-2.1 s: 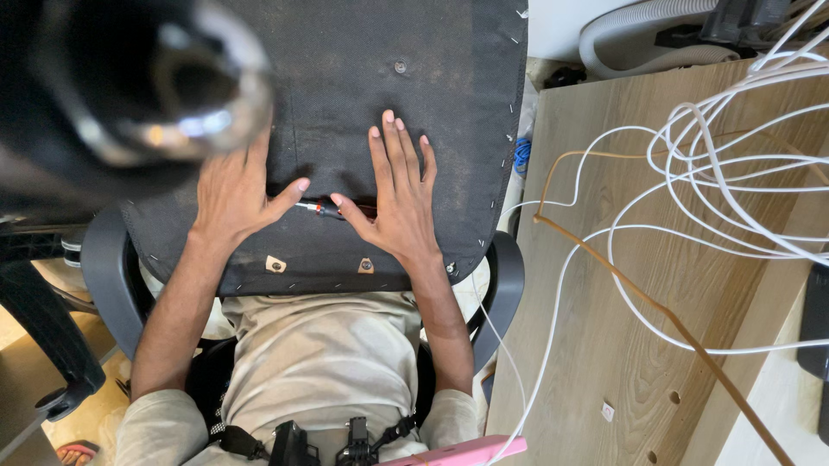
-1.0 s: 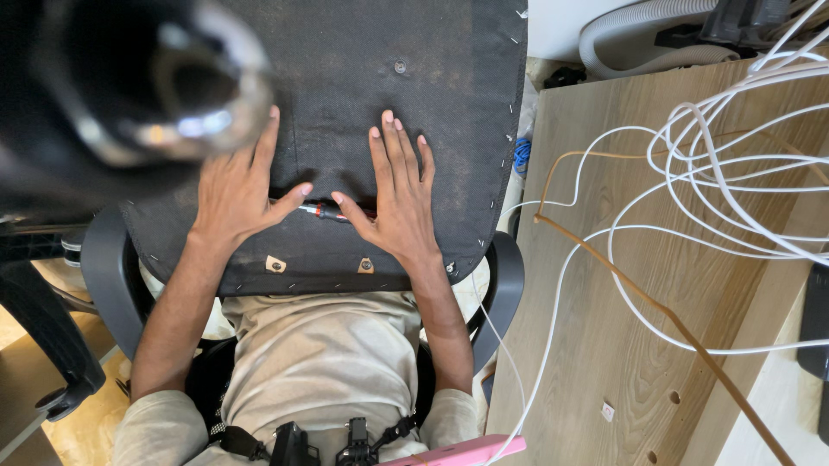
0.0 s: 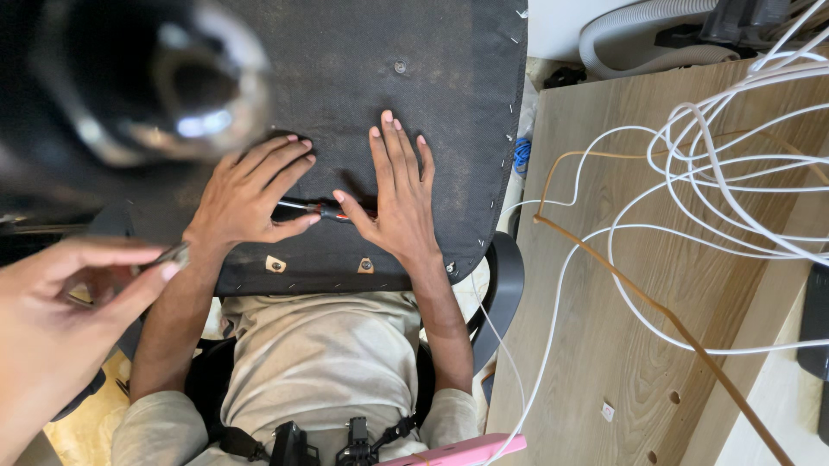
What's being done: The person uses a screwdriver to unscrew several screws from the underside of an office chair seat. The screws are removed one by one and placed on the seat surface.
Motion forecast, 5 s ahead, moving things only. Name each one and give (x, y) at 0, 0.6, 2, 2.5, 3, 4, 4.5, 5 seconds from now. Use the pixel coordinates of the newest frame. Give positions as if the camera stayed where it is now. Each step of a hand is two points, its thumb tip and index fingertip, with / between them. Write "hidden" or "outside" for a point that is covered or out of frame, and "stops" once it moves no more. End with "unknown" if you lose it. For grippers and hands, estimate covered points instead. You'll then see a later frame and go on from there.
screwdriver with black and red handle: (324, 208) (323, 207) (390, 120) (417, 109) (437, 96) (416, 59) (425, 45) (412, 36)
left hand: (318, 216)/(310, 159) (303, 183)/(295, 180) (259, 146)/(248, 141) (308, 108)/(301, 78) (368, 102)/(379, 82) (383, 69)/(392, 61) (381, 72)/(403, 38) (380, 71)/(399, 51)
right hand: (338, 193)/(379, 131) (349, 182)/(363, 148) (407, 147)/(419, 131) (449, 115)/(479, 95) (426, 105)/(466, 71) (384, 64)/(428, 24) (399, 54)/(429, 17) (388, 63)/(423, 11)

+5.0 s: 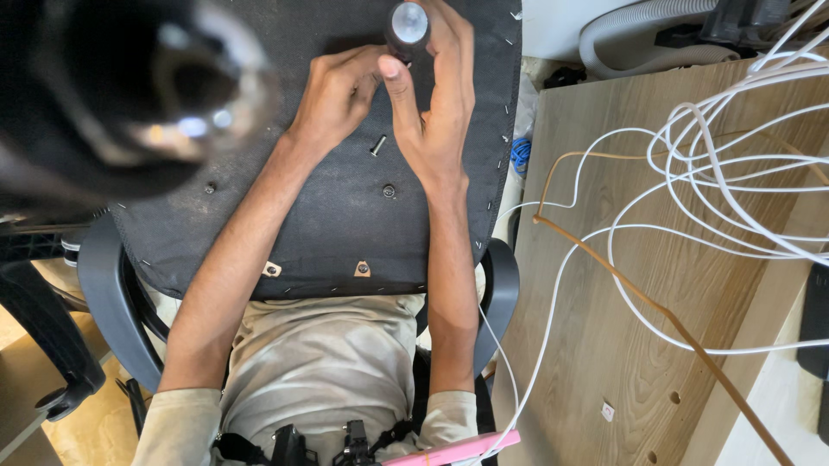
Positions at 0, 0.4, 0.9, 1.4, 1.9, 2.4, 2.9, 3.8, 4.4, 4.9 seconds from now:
screwdriver with black and red handle: (407, 35) (412, 40) (412, 40) (418, 42) (428, 48) (417, 48) (419, 39) (350, 33) (349, 53) (356, 50)
left hand: (377, 71)/(396, 50) (387, 68)/(391, 51) (395, 64)/(395, 53) (397, 69)/(399, 56) (404, 71)/(414, 62) (364, 37)/(375, 15) (373, 52)/outside (359, 63)/(373, 13) (363, 74)/(361, 2) (376, 88)/(376, 6)
right hand: (384, 62)/(418, 10) (381, 58)/(409, 31) (391, 61)/(409, 46) (395, 67)/(410, 52) (406, 61)/(408, 44) (397, 63)/(405, 54) (408, 62)/(407, 54) (388, 64)/(385, 48) (390, 66)/(385, 51) (395, 69)/(386, 53)

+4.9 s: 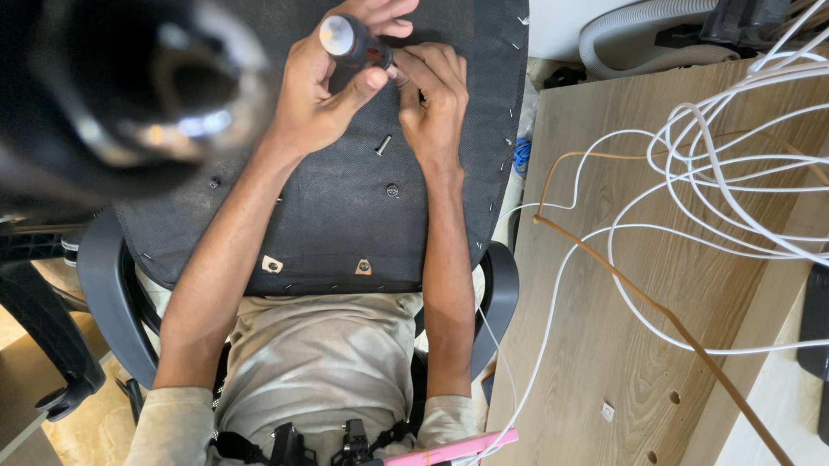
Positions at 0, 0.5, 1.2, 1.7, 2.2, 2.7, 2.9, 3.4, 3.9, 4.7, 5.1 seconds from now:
screwdriver with black and red handle: (361, 49) (361, 59) (376, 65) (345, 51) (349, 48) (388, 28) (377, 36) (362, 45) (360, 52) (362, 47) (367, 65)
left hand: (381, 86)/(383, 5) (395, 90)/(376, 46) (399, 94)/(394, 31) (381, 76)/(365, 12) (392, 81)/(364, 33) (375, 52)/outside (380, 53)/(385, 2) (387, 79)/(381, 28) (373, 80)/(361, 32) (363, 69)/(369, 21) (395, 103)/(372, 49)
right hand: (399, 69)/(391, 53) (403, 80)/(395, 55) (415, 86)/(397, 60) (404, 76)/(393, 55) (401, 79)/(393, 51) (416, 70)/(402, 46) (415, 73)/(399, 46) (408, 74)/(397, 54) (417, 77)/(397, 50) (413, 68)/(401, 56) (401, 73)/(397, 57)

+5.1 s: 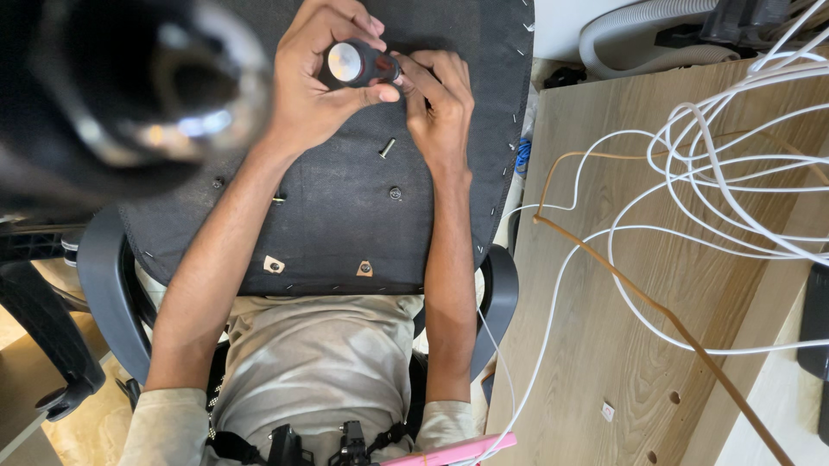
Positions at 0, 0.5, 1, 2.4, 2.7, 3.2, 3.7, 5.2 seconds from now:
screwdriver with black and red handle: (368, 66) (357, 46) (361, 49) (358, 57) (375, 52) (383, 73) (389, 66) (385, 80)
left hand: (396, 103)/(372, 50) (386, 73)/(378, 26) (398, 85)/(394, 31) (389, 81)/(394, 46) (389, 83)/(397, 29) (408, 85)/(400, 59) (410, 86)/(414, 50) (405, 85)/(408, 54)
right hand: (402, 74)/(397, 57) (416, 78)/(397, 53) (402, 68)/(401, 60) (413, 76)/(400, 54) (420, 80)/(404, 54) (410, 78)/(406, 62) (422, 90)/(408, 57) (421, 94)/(406, 65)

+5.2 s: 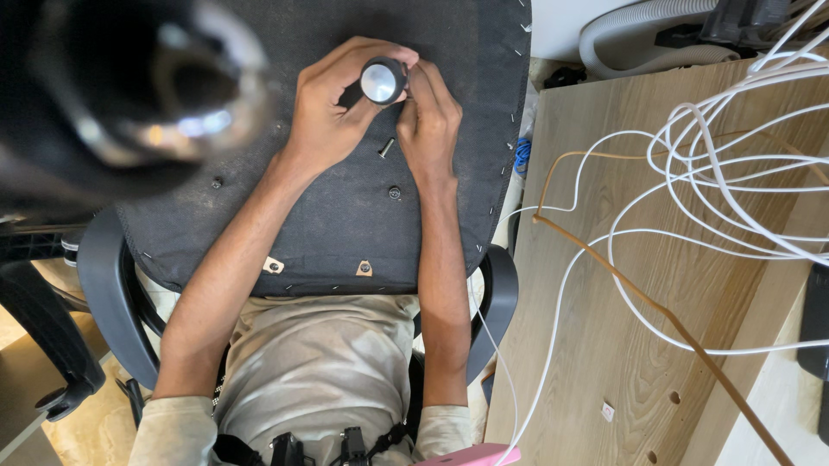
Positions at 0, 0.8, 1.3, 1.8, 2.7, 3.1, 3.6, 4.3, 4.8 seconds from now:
screwdriver with black and red handle: (385, 80) (378, 84) (335, 52) (355, 69) (369, 67) (382, 82) (365, 85) (368, 86) (382, 65)
left hand: (405, 85)/(408, 54) (396, 87)/(407, 62) (388, 89)/(354, 41) (400, 85)/(387, 44) (403, 87)/(401, 38) (413, 96)/(407, 66) (387, 107)/(403, 55) (406, 97)/(398, 65) (397, 94)/(397, 36)
right hand: (421, 94)/(405, 65) (415, 88)/(407, 66) (401, 74)/(399, 50) (400, 75)/(399, 57) (417, 83)/(403, 61) (412, 87)/(402, 47) (404, 75)/(406, 63) (423, 91)/(406, 61) (413, 82)/(405, 69)

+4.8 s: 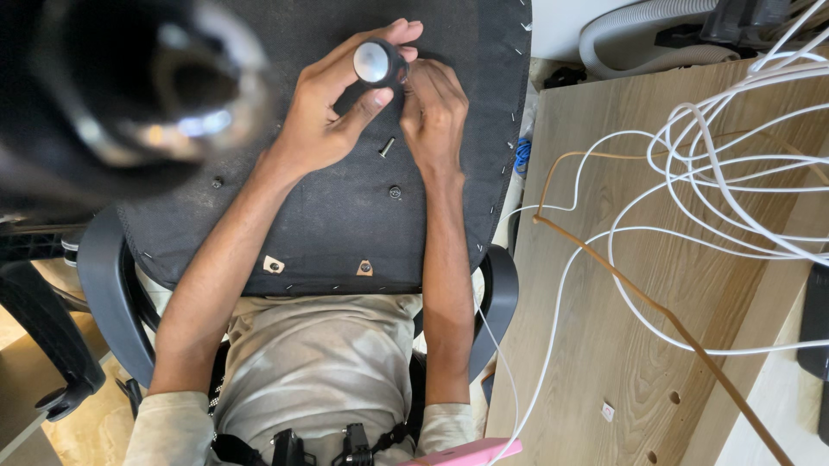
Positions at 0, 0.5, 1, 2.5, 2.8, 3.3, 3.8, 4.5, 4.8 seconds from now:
screwdriver with black and red handle: (382, 65) (365, 74) (376, 70) (377, 63) (386, 49) (431, 63) (412, 51) (364, 54) (353, 41)
left hand: (397, 94)/(397, 35) (400, 96)/(376, 55) (396, 90)/(406, 51) (401, 116)/(386, 46) (379, 74)/(379, 43) (386, 63)/(402, 29) (416, 89)/(422, 28) (378, 92)/(371, 16) (371, 71)/(356, 17)
right hand: (413, 82)/(405, 69) (406, 83)/(391, 48) (418, 84)/(408, 63) (417, 82)/(404, 54) (416, 74)/(402, 57) (423, 73)/(413, 54) (423, 76)/(414, 63) (402, 71)/(396, 50) (409, 73)/(397, 46)

